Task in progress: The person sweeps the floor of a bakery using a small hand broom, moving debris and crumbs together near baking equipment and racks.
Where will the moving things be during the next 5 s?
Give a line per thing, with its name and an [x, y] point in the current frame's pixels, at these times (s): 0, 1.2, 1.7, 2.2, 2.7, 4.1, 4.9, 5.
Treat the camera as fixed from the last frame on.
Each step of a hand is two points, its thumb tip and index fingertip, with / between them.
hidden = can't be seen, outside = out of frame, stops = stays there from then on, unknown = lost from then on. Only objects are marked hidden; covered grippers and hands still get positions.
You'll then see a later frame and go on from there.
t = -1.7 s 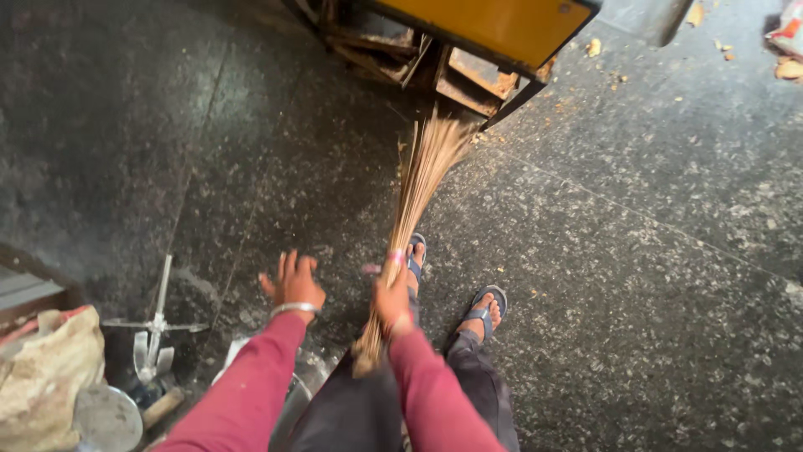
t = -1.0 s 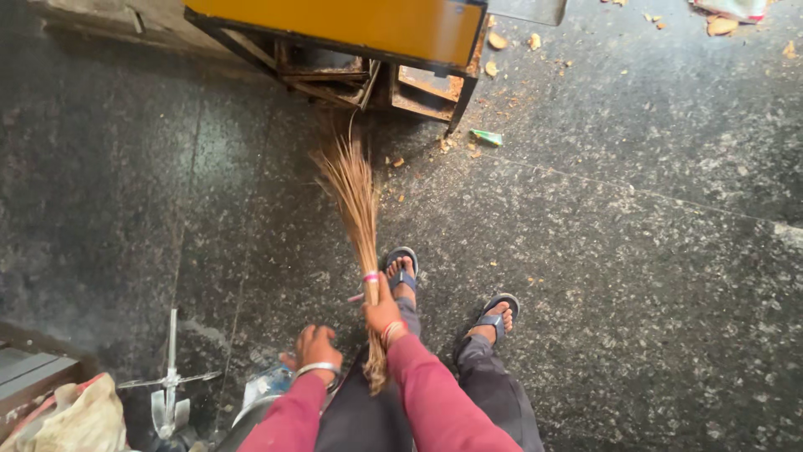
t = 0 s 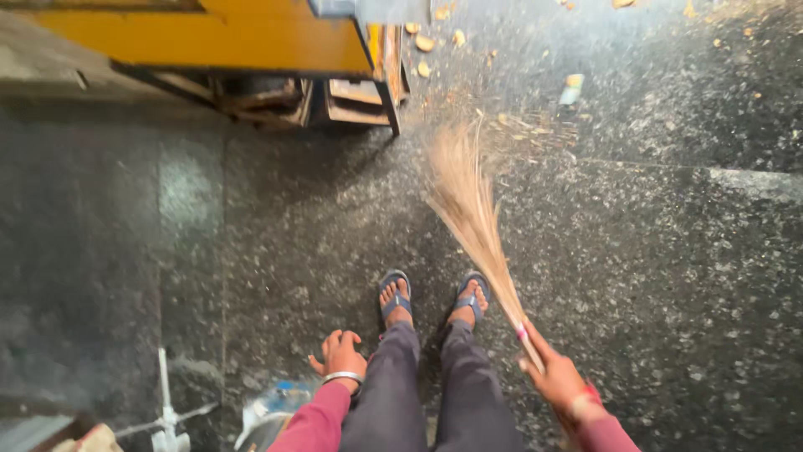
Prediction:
straw hand broom with pink band: [496, 270] [514, 123] [495, 128] [536, 84] [547, 58] [490, 248] [534, 267] [517, 303]
small green and white wrapper: [572, 89] [705, 26] stops
left hand: [356, 356]/[358, 341] [470, 272]/[468, 252] [458, 327]/[449, 311] [478, 292]/[472, 272] [457, 311]/[452, 295] [454, 276]/[444, 252] [477, 263]/[479, 240] [478, 263]/[480, 241]
right hand: [520, 361]/[528, 319] [526, 161]/[528, 141] [507, 174]/[506, 157] [539, 125]/[534, 111] [543, 96]/[553, 76] [545, 304]/[534, 275] [590, 331]/[585, 308] [571, 344]/[566, 328]

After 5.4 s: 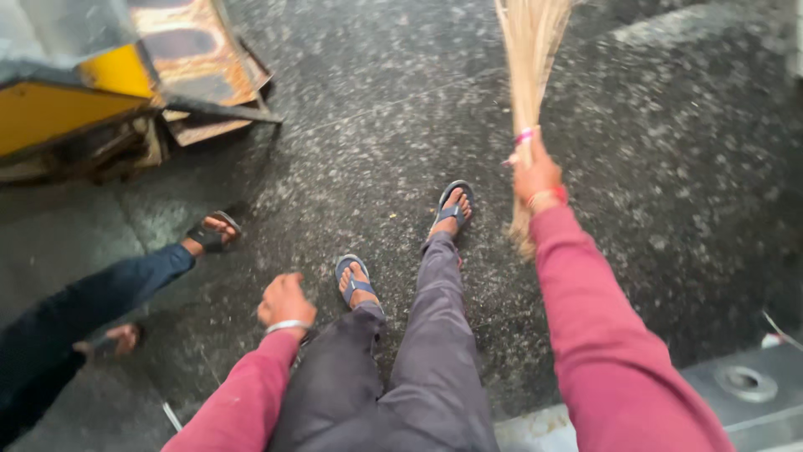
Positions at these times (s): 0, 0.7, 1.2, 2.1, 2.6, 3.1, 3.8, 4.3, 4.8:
straw hand broom with pink band: [527, 100] [564, 109] [519, 229] [431, 200] [575, 25] [548, 26] [464, 106] [467, 68] [508, 187]
left hand: [302, 300]/[301, 275] [381, 231]/[381, 208] [423, 204]/[425, 179] [247, 121]/[255, 99] [344, 109]/[335, 120] [365, 104]/[349, 102] [522, 141]/[513, 133] [445, 286]/[437, 278] [472, 150]/[460, 134]
right hand: [516, 163]/[534, 132] [569, 165]/[583, 145] [565, 274]/[562, 251] [395, 189]/[393, 192] [541, 137]/[567, 117] [513, 93]/[520, 88] [587, 116]/[562, 88] [520, 92]/[515, 76] [569, 173]/[550, 159]

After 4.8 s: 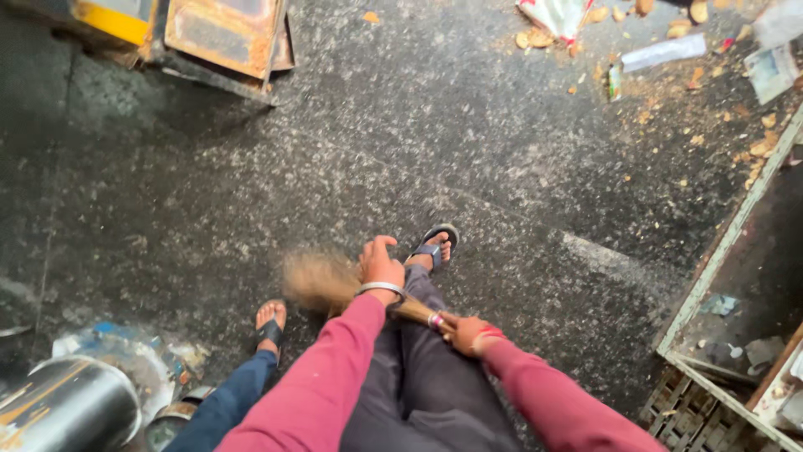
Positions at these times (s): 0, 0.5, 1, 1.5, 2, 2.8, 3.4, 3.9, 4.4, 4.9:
straw hand broom with pink band: [401, 305] [514, 97] [457, 4] outside outside [220, 255] [129, 91] [79, 66] [127, 22] [119, 10]
left hand: [392, 263]/[391, 245] [354, 223]/[352, 206] [347, 16]/outside [336, 2]/outside outside [349, 395]/[354, 385] [182, 268]/[150, 293] [164, 187]/[136, 214] [167, 148]/[138, 174] outside
right hand: [448, 330]/[446, 307] [500, 155]/[516, 134] [465, 46]/[475, 41] outside outside [259, 276]/[269, 284] [140, 136]/[162, 160] [85, 95]/[108, 107] [130, 40]/[154, 55] [152, 20]/[137, 40]

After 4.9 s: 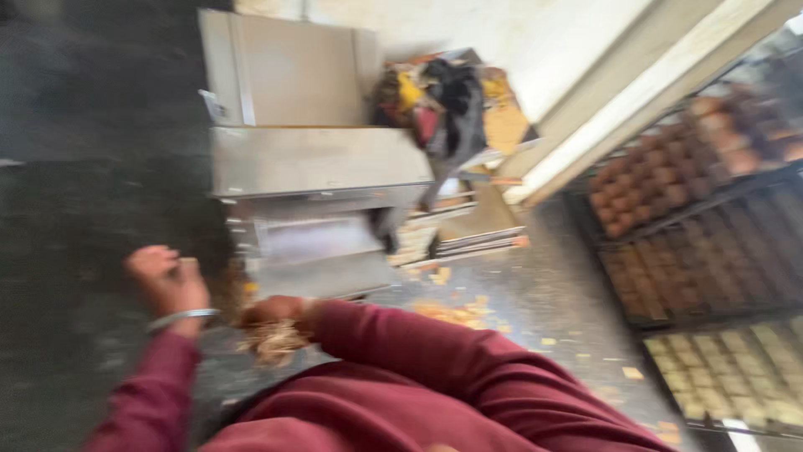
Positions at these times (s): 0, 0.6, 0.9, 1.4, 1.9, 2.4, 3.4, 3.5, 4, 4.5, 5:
straw hand broom with pink band: [255, 316] [206, 352] [222, 357] [280, 340] [345, 373] [224, 351] outside outside outside outside outside
left hand: [191, 255]/[171, 248] [90, 369]/[55, 352] [95, 390]/[63, 374] [238, 333]/[224, 311] [323, 390]/[343, 350] [289, 391]/[293, 377] outside outside outside outside outside
right hand: [257, 334]/[246, 324] [216, 370]/[209, 371] [239, 367]/[234, 352] [313, 335]/[300, 345] [375, 338]/[337, 375] [371, 389]/[375, 361] outside outside outside outside outside

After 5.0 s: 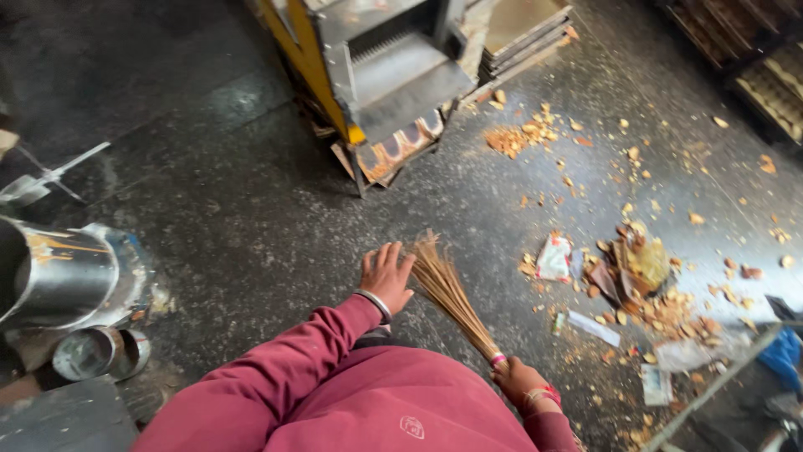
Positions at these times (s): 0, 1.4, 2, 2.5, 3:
straw hand broom with pink band: [470, 324] [515, 288] [539, 342] [527, 325] [531, 332]
left hand: [409, 290]/[410, 254] [451, 281]/[444, 248] [441, 281]/[437, 248] [432, 283]/[430, 248] [447, 274]/[449, 239]
right hand: [493, 372]/[509, 368] [538, 321]/[545, 315] [537, 359]/[548, 377] [531, 352]/[536, 359] [529, 362]/[536, 368]

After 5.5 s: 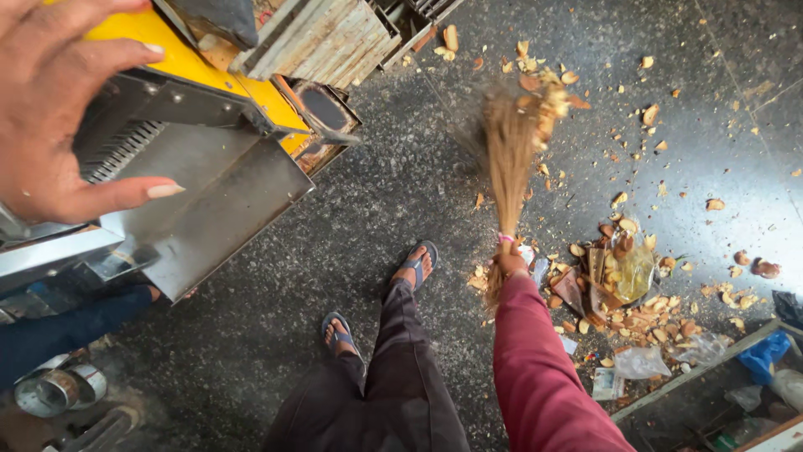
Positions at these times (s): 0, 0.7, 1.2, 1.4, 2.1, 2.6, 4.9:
straw hand broom with pink band: [508, 201] [439, 168] [416, 171] [448, 165] [504, 148] [469, 117] [475, 321]
left hand: [167, 184]/[149, 53] [173, 193]/[141, 55] [176, 189]/[134, 50] [170, 189]/[135, 51] [178, 193]/[144, 56] [179, 178]/[139, 48] [259, 241]/[247, 181]
right hand: [489, 253]/[517, 232] [436, 212]/[437, 199] [426, 201]/[427, 198] [440, 184]/[435, 184] [472, 163]/[476, 154] [444, 152]/[460, 141] [452, 346]/[463, 339]

